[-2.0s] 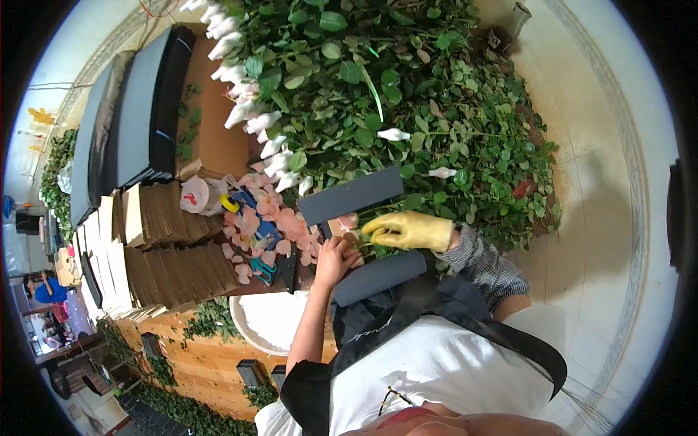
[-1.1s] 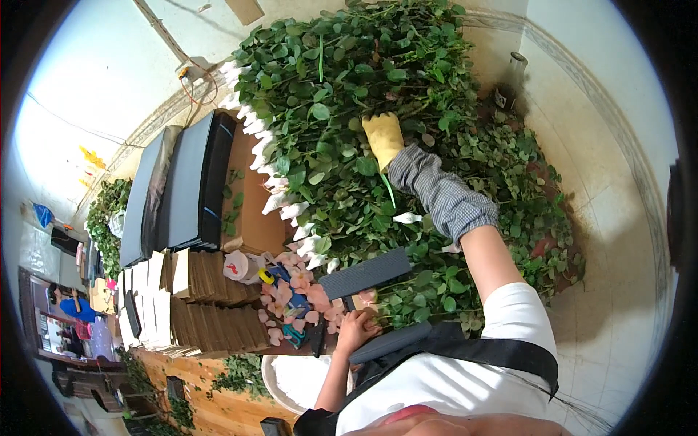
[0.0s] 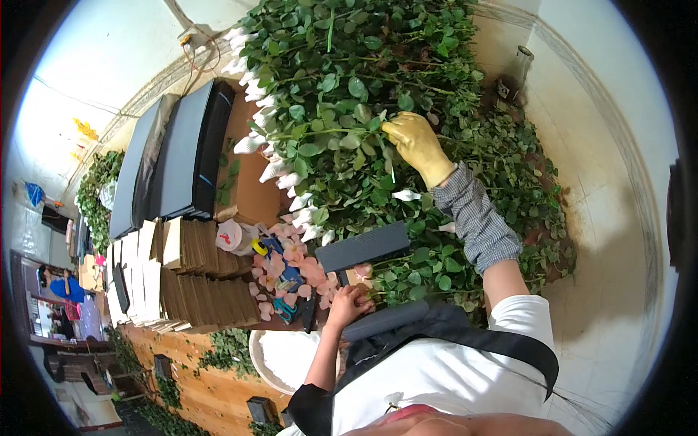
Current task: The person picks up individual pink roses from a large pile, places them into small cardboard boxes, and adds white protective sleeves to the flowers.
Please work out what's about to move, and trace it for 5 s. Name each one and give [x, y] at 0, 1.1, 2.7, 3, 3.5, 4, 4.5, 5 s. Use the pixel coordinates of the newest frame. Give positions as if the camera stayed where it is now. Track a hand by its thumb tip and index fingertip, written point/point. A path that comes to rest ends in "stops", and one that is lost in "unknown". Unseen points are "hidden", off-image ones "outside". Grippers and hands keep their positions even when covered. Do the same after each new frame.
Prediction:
pink rose with leafy stem: [333, 132] [335, 154] [358, 193] [371, 255] [361, 270] [357, 290] [386, 234] [354, 273]
white mesh flower sleeve: [249, 144] [263, 157] [304, 231] [321, 276] [311, 298] [308, 318] hidden hidden
left hand: [369, 303]/[364, 290] [368, 304]/[363, 290] [365, 301]/[357, 287] [326, 283]/[313, 266] [307, 304]/[300, 310] [285, 323]/[298, 324] [270, 345]/[269, 350] [307, 302]/[284, 280]
right hand: [389, 133]/[387, 129] [384, 162]/[378, 150] [414, 167]/[396, 160] [434, 244]/[413, 242] [431, 251]/[410, 245] [421, 254]/[397, 254] [456, 226]/[432, 218] [428, 250]/[402, 247]

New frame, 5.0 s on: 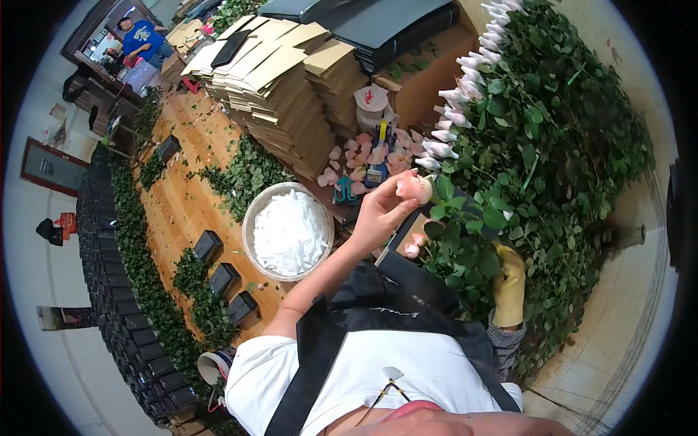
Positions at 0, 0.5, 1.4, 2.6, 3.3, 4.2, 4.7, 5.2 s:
pink rose with leafy stem: [458, 221] [456, 215] [512, 242] [472, 257] [487, 292] [534, 229] [527, 222] [527, 222]
left hand: [417, 203]/[415, 170] [416, 202]/[415, 183] [391, 196]/[393, 184] [423, 234]/[424, 231] [463, 276]/[476, 250] [408, 277]/[418, 274] [406, 271]/[416, 267] [409, 269]/[416, 264]
right hand: [502, 264]/[494, 243] [495, 260]/[489, 243] [535, 307]/[538, 279] [501, 309]/[505, 292] [482, 306]/[491, 292] [525, 277]/[541, 264] [462, 307]/[473, 299] [460, 304]/[469, 297]

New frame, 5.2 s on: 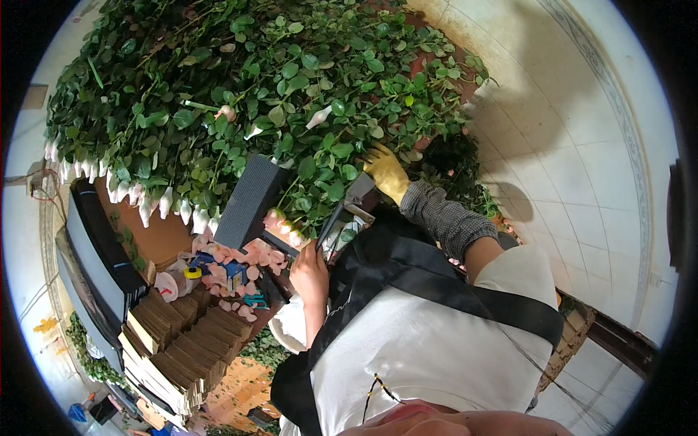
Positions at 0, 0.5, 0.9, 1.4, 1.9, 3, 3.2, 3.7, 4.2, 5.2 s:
pink rose with leafy stem: [308, 183] [308, 183] [308, 183] [308, 183] [308, 183] [308, 183] [308, 183] [304, 182] [294, 172] [275, 131]
pink rose with leafy stem: [326, 198] [326, 198] [326, 198] [326, 198] [326, 198] [326, 198] [326, 198] [323, 190] [314, 188] [267, 116]
pink rose with leafy stem: [317, 191] [317, 191] [317, 191] [317, 191] [317, 191] [317, 191] [317, 191] [314, 186] [305, 180] [275, 120]
right hand: [366, 166]/[358, 157] [364, 164]/[353, 148] [368, 166]/[357, 155] [361, 160]/[351, 151] [360, 162]/[347, 150] [359, 165]/[334, 140] [350, 156]/[328, 133] [345, 146]/[337, 142] [348, 133]/[337, 119] [319, 162]/[304, 143]

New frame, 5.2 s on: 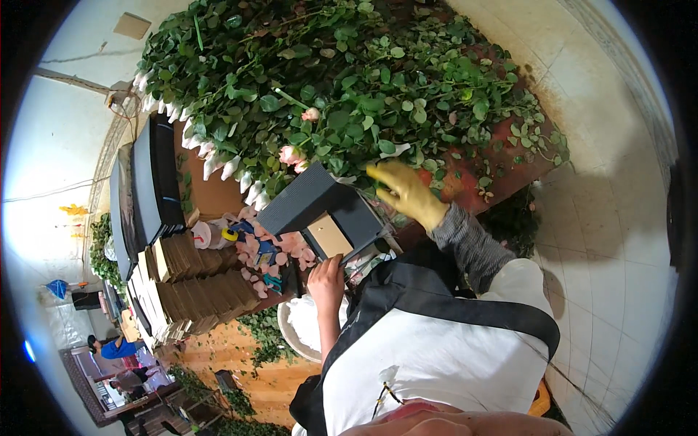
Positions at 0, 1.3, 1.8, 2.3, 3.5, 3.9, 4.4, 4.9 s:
black corrugated sheet: [338, 218] [343, 231] [239, 283] [91, 159] [144, 205] stops
small brown cardboard card: [329, 237] [327, 245] [181, 256] [78, 189] [127, 269] hidden hidden hidden
left hand: [341, 266]/[338, 258] [321, 253]/[329, 244] [173, 282]/[163, 260] [72, 198]/[75, 193] [115, 282]/[113, 278] [209, 351]/[204, 355] [303, 269]/[309, 273] [307, 264]/[313, 263]
right hand: [378, 188]/[369, 166] [332, 272]/[325, 261] [358, 166]/[345, 140] [372, 190]/[364, 170] [336, 230]/[321, 217] [336, 231]/[324, 221] [354, 214]/[349, 201] [343, 221]/[344, 204]

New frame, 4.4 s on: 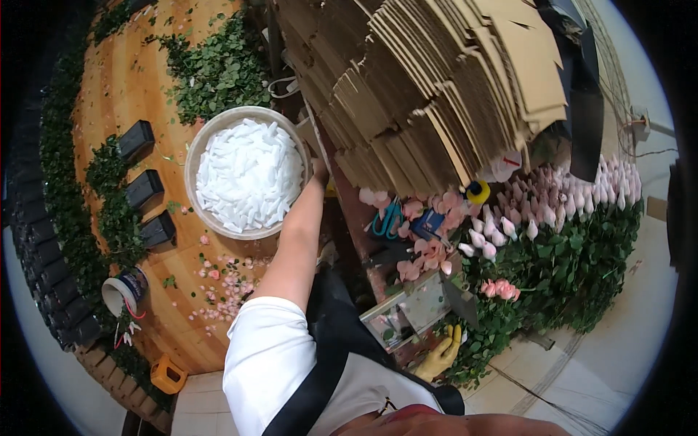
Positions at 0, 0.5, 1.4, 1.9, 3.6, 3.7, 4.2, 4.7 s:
large brown corrugated sheet: [310, 140] [311, 144] [249, 173] [181, 267] [460, 343] [457, 336] [427, 316] [435, 303]
left hand: [322, 154]/[313, 156] [328, 159]/[324, 160] [194, 219]/[199, 219] [162, 309]/[164, 302] [406, 286]/[408, 277] [404, 278]/[404, 270] [392, 307]/[421, 285] [391, 298]/[424, 281]
right hand: [450, 336]/[457, 327] [452, 336]/[457, 326] [449, 325]/[457, 314] [428, 329]/[436, 315] [471, 358]/[479, 353] [460, 352]/[469, 349] [462, 320]/[472, 307] [431, 354]/[439, 325]

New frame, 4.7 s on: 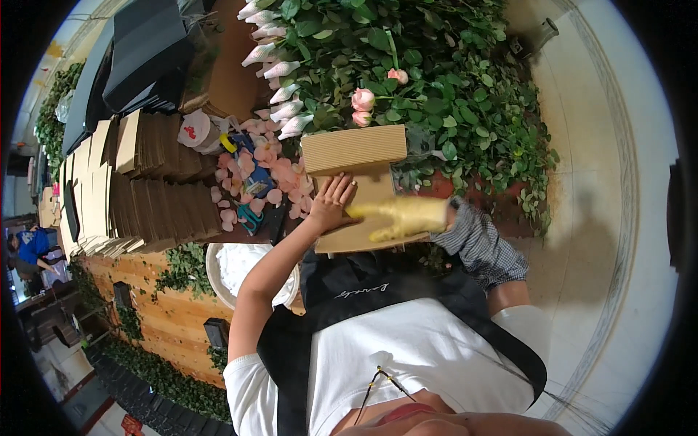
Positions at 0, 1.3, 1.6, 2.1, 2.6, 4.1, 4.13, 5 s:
pink rose with leafy stem: [414, 107] [414, 107] [414, 107] [414, 107] [414, 107] [414, 107] [414, 107] [432, 187]
small brown cardboard card: hidden [102, 190] [183, 222] [339, 204] [332, 197] [336, 191] stops
large brown corrugated sheet: [360, 191] [370, 202] [363, 202] [364, 211] [357, 203] stops
left hand: [358, 220]/[353, 182] [116, 202]/[85, 196] [166, 229]/[181, 196] [337, 206]/[328, 199] [343, 214]/[338, 213] [349, 215]/[349, 214] [348, 217]/[348, 214] [343, 222]/[344, 212]
right hand: [370, 240]/[354, 211] [388, 216]/[369, 180] [381, 200]/[365, 179] [373, 211]/[361, 187] [350, 205]/[340, 191] [436, 212]/[431, 201] [437, 208]/[431, 195] [493, 184]/[485, 177]

